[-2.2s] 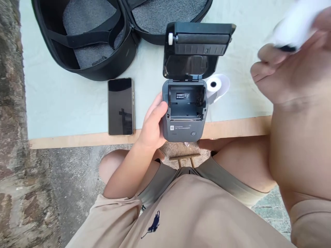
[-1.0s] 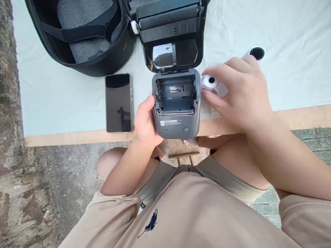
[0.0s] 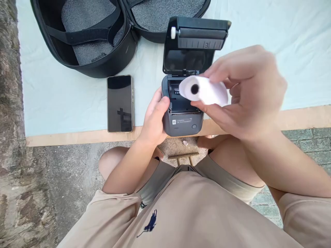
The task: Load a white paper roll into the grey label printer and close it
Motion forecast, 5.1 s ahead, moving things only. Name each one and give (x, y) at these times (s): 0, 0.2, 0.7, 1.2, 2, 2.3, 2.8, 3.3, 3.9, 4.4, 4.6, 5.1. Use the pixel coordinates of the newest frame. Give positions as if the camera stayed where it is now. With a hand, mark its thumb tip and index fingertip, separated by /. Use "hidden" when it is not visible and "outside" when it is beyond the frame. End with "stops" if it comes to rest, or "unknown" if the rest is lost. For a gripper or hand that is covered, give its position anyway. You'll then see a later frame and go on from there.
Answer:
thick white paper roll with small core: (203, 90) (193, 92) (184, 97) (193, 92) (201, 91) (206, 77) (201, 91) (178, 112) (165, 107) (182, 113) (190, 108) (188, 104)
left hand: (166, 92)/(176, 86) (169, 92)/(178, 87) (169, 95)/(177, 93) (168, 92)/(178, 87) (173, 98)/(175, 87) (175, 96)/(170, 81) (169, 94)/(165, 86) (195, 55)/(173, 27) (155, 109)/(165, 79) (183, 104)/(189, 109) (188, 125)/(189, 93) (182, 108)/(179, 104)
right hand: (196, 96)/(207, 85) (196, 90)/(204, 98) (199, 97)/(193, 102) (211, 92)/(205, 92) (204, 98)/(196, 85) (200, 95)/(205, 70) (199, 105)/(193, 84) (192, 124)/(189, 120) (186, 136)/(193, 138) (185, 116)/(184, 122) (189, 117)/(187, 115) (188, 113)/(184, 102)

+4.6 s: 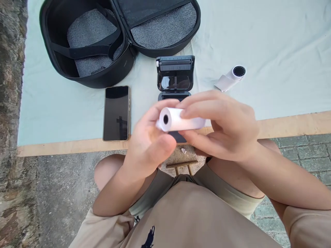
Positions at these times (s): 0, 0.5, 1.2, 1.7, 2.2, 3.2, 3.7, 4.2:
thick white paper roll with small core: (181, 119) (180, 115) (183, 93) (188, 82) (184, 98) (172, 106) (173, 109) (178, 112)
left hand: (177, 137)/(180, 105) (174, 119)/(172, 115) (167, 109)/(160, 126) (164, 106)/(167, 103) (171, 107)/(169, 97) (166, 106)/(165, 97) (173, 113)/(165, 98) (182, 126)/(169, 96)
right hand: (181, 127)/(177, 127) (180, 123)/(175, 113) (186, 101)/(177, 89) (188, 97)/(184, 80) (193, 104)/(186, 94) (177, 125)/(174, 124) (182, 114)/(184, 90) unknown

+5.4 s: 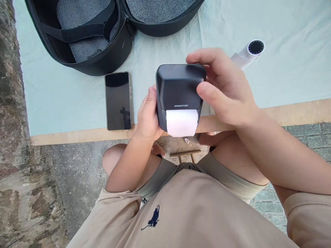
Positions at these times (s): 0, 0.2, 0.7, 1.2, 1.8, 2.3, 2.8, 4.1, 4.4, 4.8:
grey label printer: (180, 98) (178, 97) (183, 91) (181, 93) (177, 92) (172, 90) (172, 89) (178, 90) stops
thick white paper roll with small core: (182, 118) (179, 119) (183, 97) (182, 97) (242, 37) (217, 79) (211, 86) stops
thin white paper roll with wide black core: (248, 54) (248, 54) (248, 54) (248, 54) (248, 54) (248, 54) hidden (200, 68) (189, 79) (184, 86)
left hand: (149, 83)/(174, 80) (149, 82)/(172, 81) (163, 89)/(173, 87) (166, 87)/(177, 88) (160, 86)/(173, 84) (148, 86)/(168, 85) (149, 86)/(168, 84) (162, 89)/(171, 82) (165, 91)/(172, 83) (167, 90)/(174, 82)
right hand: (192, 89)/(183, 65) (187, 106)/(178, 65) (210, 60)/(220, 55) (191, 89)/(184, 84) (227, 63)/(220, 37) (200, 95)/(210, 75) (214, 91)/(221, 44) (199, 85)/(189, 48) (195, 86)/(178, 55) (188, 87)/(181, 82)

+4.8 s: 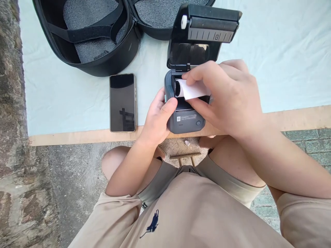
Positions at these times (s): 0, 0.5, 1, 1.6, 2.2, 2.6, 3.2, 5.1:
thin white paper roll with wide black core: (192, 89) (192, 91) (184, 97) (187, 102) (187, 119) (187, 123) (189, 121) hidden
left hand: (176, 92)/(182, 85) (176, 92)/(183, 84) (176, 96)/(178, 86) (187, 114)/(177, 83) (177, 101)/(176, 83) (180, 99)/(178, 85) (156, 85)/(180, 85) (160, 89)/(180, 88)
right hand: (195, 91)/(189, 85) (196, 88)/(190, 90) (185, 112)/(184, 111) (208, 88)/(212, 45) (196, 102)/(191, 97) (193, 107)/(188, 79) (201, 99)/(191, 81) unknown

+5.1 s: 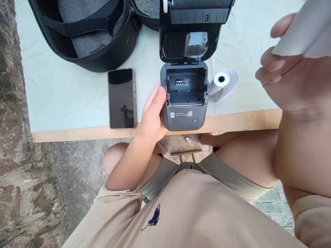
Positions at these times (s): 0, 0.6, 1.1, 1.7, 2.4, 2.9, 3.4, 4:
thick white paper roll with small core: (219, 83) (219, 83) (219, 83) (223, 80) (246, 58) (194, 81) (192, 84) (187, 89)
left hand: (159, 83)/(179, 82) (162, 84)/(179, 82) (162, 84)/(180, 80) (164, 85)/(180, 76) (162, 86)/(180, 79) (166, 82)/(180, 78) (170, 88)/(181, 76) (170, 85)/(181, 84)

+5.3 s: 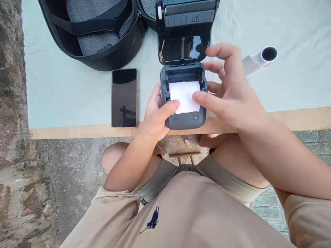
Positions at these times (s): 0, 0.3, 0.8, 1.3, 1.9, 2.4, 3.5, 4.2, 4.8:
grey label printer: (184, 91) (184, 91) (184, 92) (193, 94) (191, 97) (190, 98) (189, 97) (191, 92) (187, 92)
thick white paper roll with small core: (185, 94) (186, 96) (186, 99) (193, 104) (190, 115) (189, 122) (186, 119) (191, 98) hidden
left hand: (181, 98)/(177, 82) (183, 101)/(177, 82) (181, 106)/(172, 79) (189, 118)/(183, 80) (190, 114)/(181, 85) (180, 97)/(180, 80) (159, 80)/(179, 86) (165, 80)/(188, 81) (161, 83)/(182, 86)
right hand: (193, 96)/(203, 60) (189, 107)/(203, 73) (192, 110)/(211, 86) (234, 50)/(222, 39) (201, 97)/(200, 77) (194, 110)/(192, 80) (191, 112)/(186, 76) (197, 91)/(191, 82) unknown

